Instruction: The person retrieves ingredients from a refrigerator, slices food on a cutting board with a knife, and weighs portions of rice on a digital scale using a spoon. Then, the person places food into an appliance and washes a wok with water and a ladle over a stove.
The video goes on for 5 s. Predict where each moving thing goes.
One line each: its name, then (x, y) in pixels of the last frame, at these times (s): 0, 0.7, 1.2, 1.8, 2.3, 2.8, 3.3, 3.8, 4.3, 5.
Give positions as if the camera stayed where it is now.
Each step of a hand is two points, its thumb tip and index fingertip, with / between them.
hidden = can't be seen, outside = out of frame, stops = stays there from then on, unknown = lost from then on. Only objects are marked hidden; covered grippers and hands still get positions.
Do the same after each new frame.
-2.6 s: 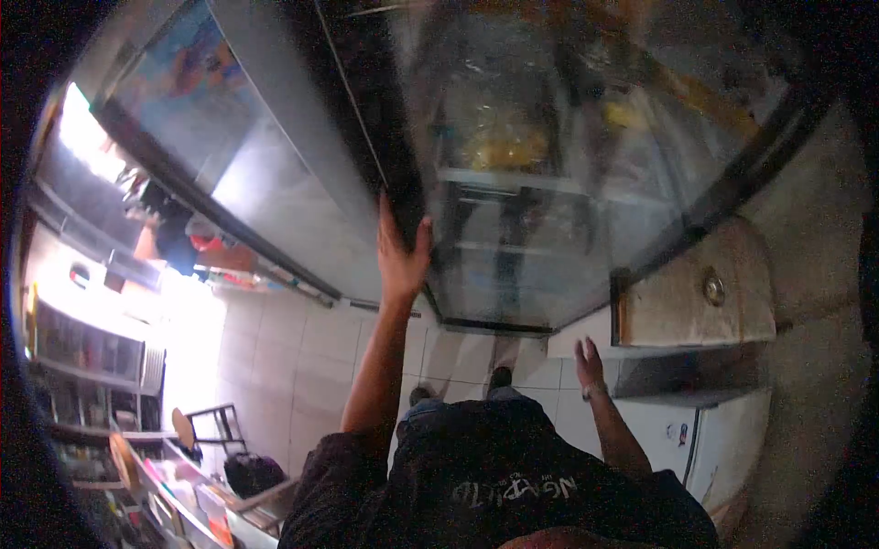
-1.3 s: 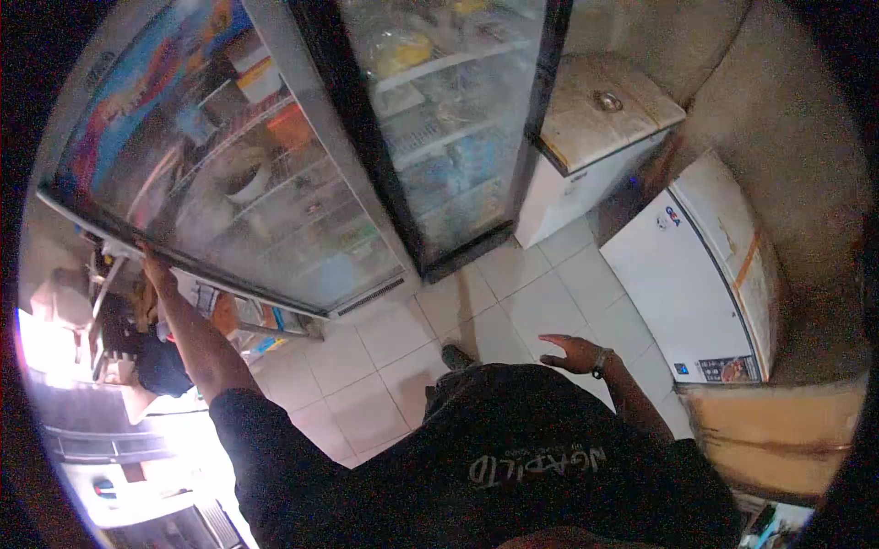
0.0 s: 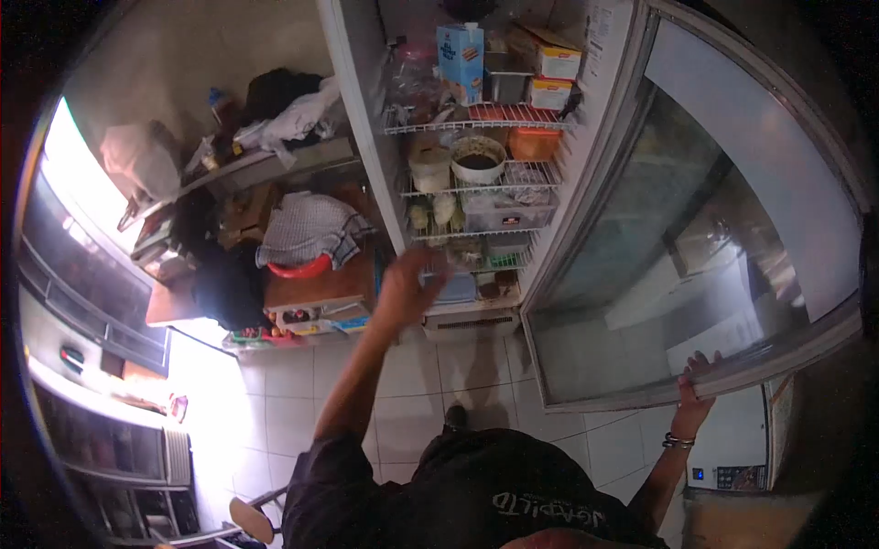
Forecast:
silver-framed glass refrigerator door: (680, 240) (694, 247) (698, 250) (698, 259) (695, 250) (700, 258) (694, 260) (697, 264) (663, 246) (481, 242)
clear plastic bag of food packets: (409, 85) (417, 88) (418, 81) (419, 98) (412, 87) (414, 92) (406, 57) (414, 53) (390, 71) hidden
small plastic packet of reddish food: hidden hidden hidden hidden hidden hidden hidden hidden (365, 182) (367, 506)
left hand: (446, 275)/(439, 256) (416, 53)/(414, 47) (437, 51)/(427, 51) (424, 70)/(421, 65) (415, 38)/(402, 35) (418, 56)/(408, 50) (404, 8)/(396, 5) (405, 22)/(401, 7) (347, 168)/(357, 156) (370, 498)/(358, 498)
right hand: (682, 374)/(715, 349) (689, 380)/(711, 361) (679, 379)/(708, 361) (682, 378)/(709, 362) (673, 382)/(704, 365) (669, 384)/(683, 371) (656, 391)/(689, 369) (655, 392)/(692, 372) (605, 427)/(624, 388) (398, 258)/(399, 230)

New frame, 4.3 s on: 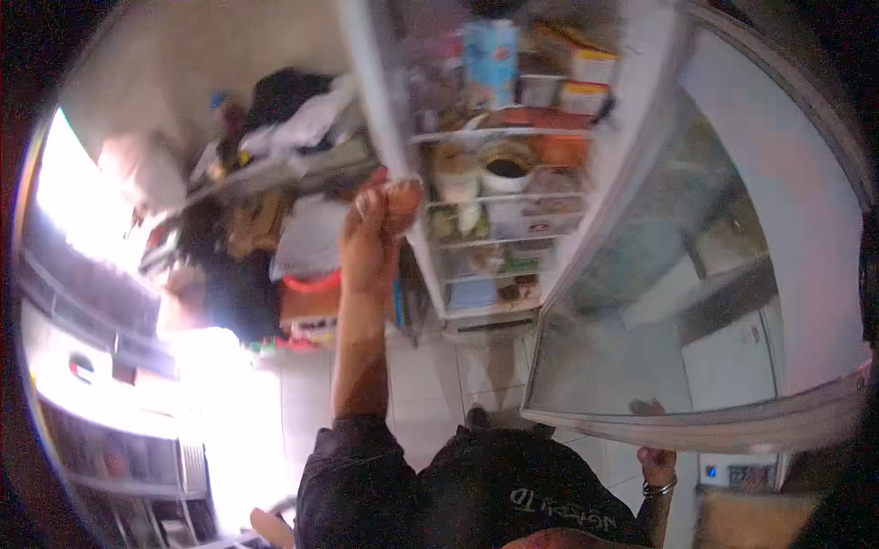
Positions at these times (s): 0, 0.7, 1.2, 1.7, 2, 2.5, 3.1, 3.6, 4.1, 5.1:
silver-framed glass refrigerator door: (694, 261) (513, 253) (508, 226) (508, 226) (483, 170) (491, 215) (689, 320) (681, 336) (675, 340) (578, 317)
small plastic packet of reddish food: (398, 203) outside outside hidden hidden hidden hidden hidden hidden hidden
left hand: (377, 189)/(386, 173) (400, 514)/(388, 513) outside (397, 436)/(379, 429) (405, 180)/(360, 156) (442, 261)/(384, 232) (497, 310)/(492, 308) (494, 266)/(492, 257) (481, 258)/(477, 250) (362, 376)/(369, 366)
right hand: (634, 445)/(654, 405) (431, 280)/(430, 247) (493, 432)/(473, 417) (560, 450)/(560, 436) (563, 459)/(566, 445) (590, 439)/(606, 411) (711, 452)/(709, 400) (702, 485)/(722, 421) (718, 471)/(730, 437) (561, 409)/(538, 375)

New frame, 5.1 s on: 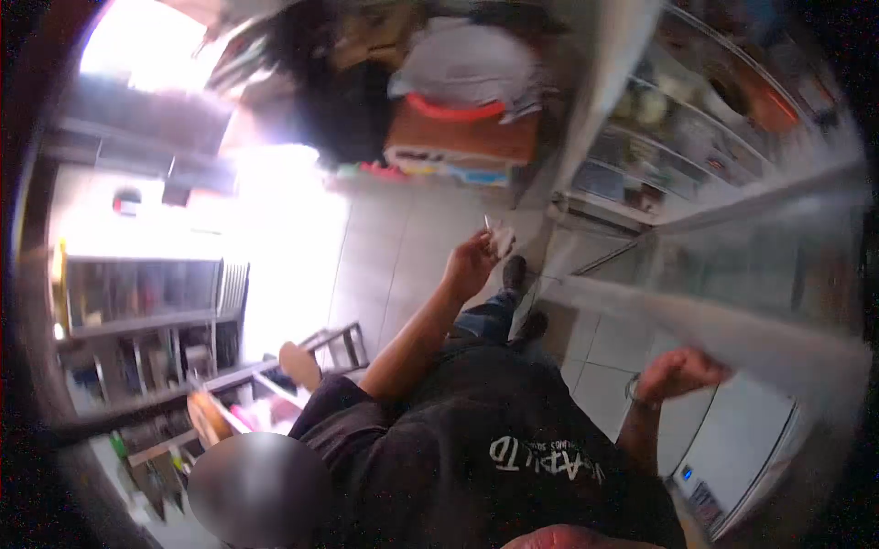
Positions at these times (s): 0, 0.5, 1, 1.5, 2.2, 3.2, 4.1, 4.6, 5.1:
silver-framed glass refrigerator door: (728, 281) (712, 153) stops
small clear plastic wrapper: (499, 240) (329, 302) (258, 347) (230, 356) (259, 422) (280, 437) (301, 402) (351, 426) hidden
small pale piece of food: (503, 244) (332, 304) (262, 349) (231, 355) (264, 424) (282, 436) (324, 400) (353, 255) (324, 366)
left hand: (484, 238)/(494, 228) (322, 312)/(321, 288) (256, 347)/(257, 335) (231, 359)/(231, 359) (261, 419)/(265, 429) (273, 425)/(282, 441) (318, 408)/(327, 408) (359, 269)/(362, 266) (326, 377)/(331, 375)
right hand: (708, 384)/(708, 338) (338, 300)/(329, 250) (250, 342)/(246, 344) (226, 354)/(221, 364) (255, 420)/(255, 427) (267, 432)/(271, 450) (294, 404)/(301, 405) (345, 426)/(348, 424) (237, 385)/(241, 386)

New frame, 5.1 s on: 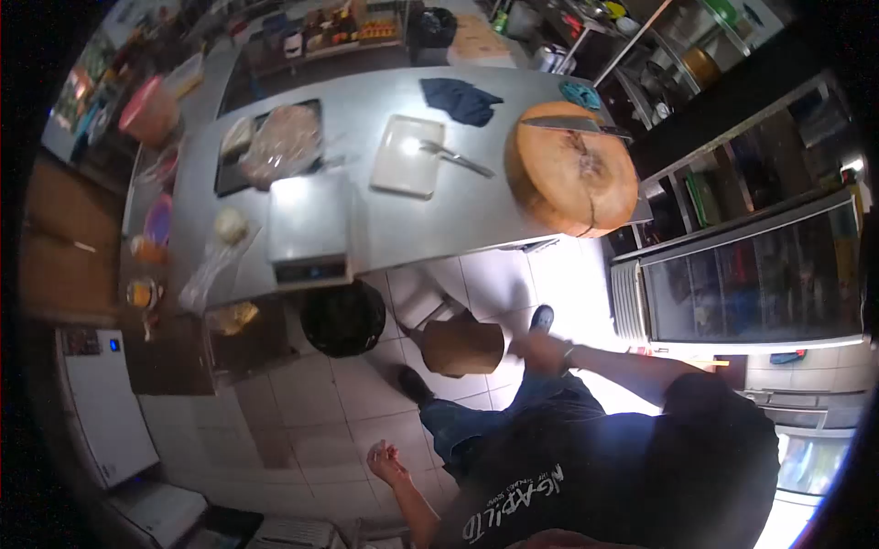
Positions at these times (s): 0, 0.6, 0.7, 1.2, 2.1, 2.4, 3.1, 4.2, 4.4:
small pale piece of food: (386, 457) (557, 271) (564, 267) (580, 188) (584, 181) (591, 179) (591, 183) (599, 188) (599, 174)
large black-handled chef's knife: (574, 125) (569, 134) (589, 140) (634, 148) (608, 188) (595, 189) (625, 198) (615, 186) (619, 173)
left hand: (378, 442)/(375, 445) (560, 265)/(547, 263) (567, 254)/(553, 251) (588, 187)/(580, 179) (588, 186)/(588, 175) (592, 181)/(592, 172) (595, 194)/(595, 188) (600, 194)/(601, 188) (594, 171)/(598, 164)
right hand: (521, 353)/(514, 348) (607, 151)/(608, 144) (624, 164)/(626, 167) (649, 173)/(645, 168) (644, 214)/(640, 208) (626, 213)/(621, 205) (656, 225)/(656, 222) (644, 213)/(641, 209) (645, 208)/(643, 204)

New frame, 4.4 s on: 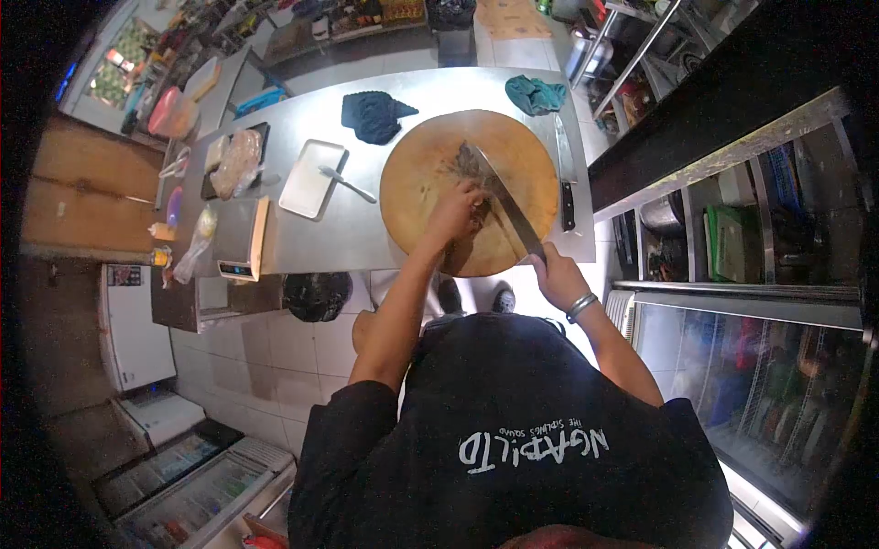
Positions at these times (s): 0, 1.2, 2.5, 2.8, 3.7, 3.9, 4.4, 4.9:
small pale piece of food: (479, 206) (477, 216) (491, 206) (492, 220) (382, 246) (414, 298) (473, 294) (345, 398)
large black-handled chef's knife: (510, 206) (487, 230) (552, 211) (509, 245) (480, 159) (471, 150) (492, 157) (492, 157)
left hand: (473, 201)/(479, 192) (468, 226)/(470, 221) (499, 225)/(494, 198) (504, 208)/(479, 185) (361, 237)/(362, 223) (395, 286)/(398, 277) (457, 285)/(469, 280) (328, 395)/(335, 392)
right hand: (535, 256)/(542, 249) (526, 272)/(530, 259) (572, 242)/(568, 260) (526, 267)/(532, 281) (505, 196)/(517, 186) (504, 183)/(515, 171) (457, 277)/(450, 272) (322, 410)/(315, 397)

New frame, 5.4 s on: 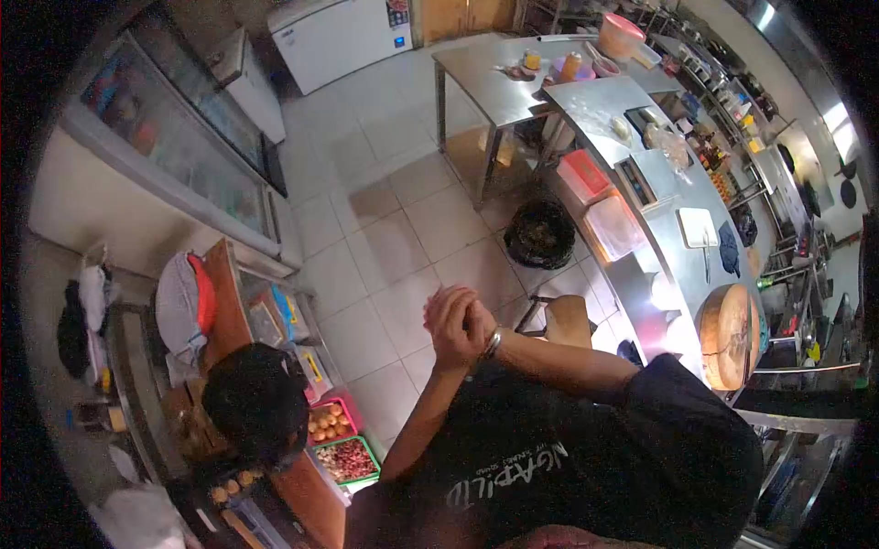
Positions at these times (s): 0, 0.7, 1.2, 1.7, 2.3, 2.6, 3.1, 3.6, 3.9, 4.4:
digital kitchen scale with steel top: (651, 178) (651, 178) (651, 178) (652, 185) (641, 165) (583, 129) (475, 62) stops
left hand: (476, 302)/(472, 292) (387, 189)/(392, 187) (426, 103)/(427, 101) (626, 129)/(624, 140) (644, 157)/(633, 155) (577, 120)/(574, 121) (464, 57)/(458, 54) (463, 53)/(458, 52) (533, 39)/(540, 37) (557, 72)/(560, 75)
right hand: (440, 310)/(432, 319) (484, 151)/(470, 164) (564, 146)/(547, 150) (666, 210)/(662, 232) (636, 180)/(625, 194) (560, 143)/(557, 152) (472, 67)/(473, 82) (473, 63)/(474, 76) (476, 74)/(473, 85) (435, 150)/(424, 148)

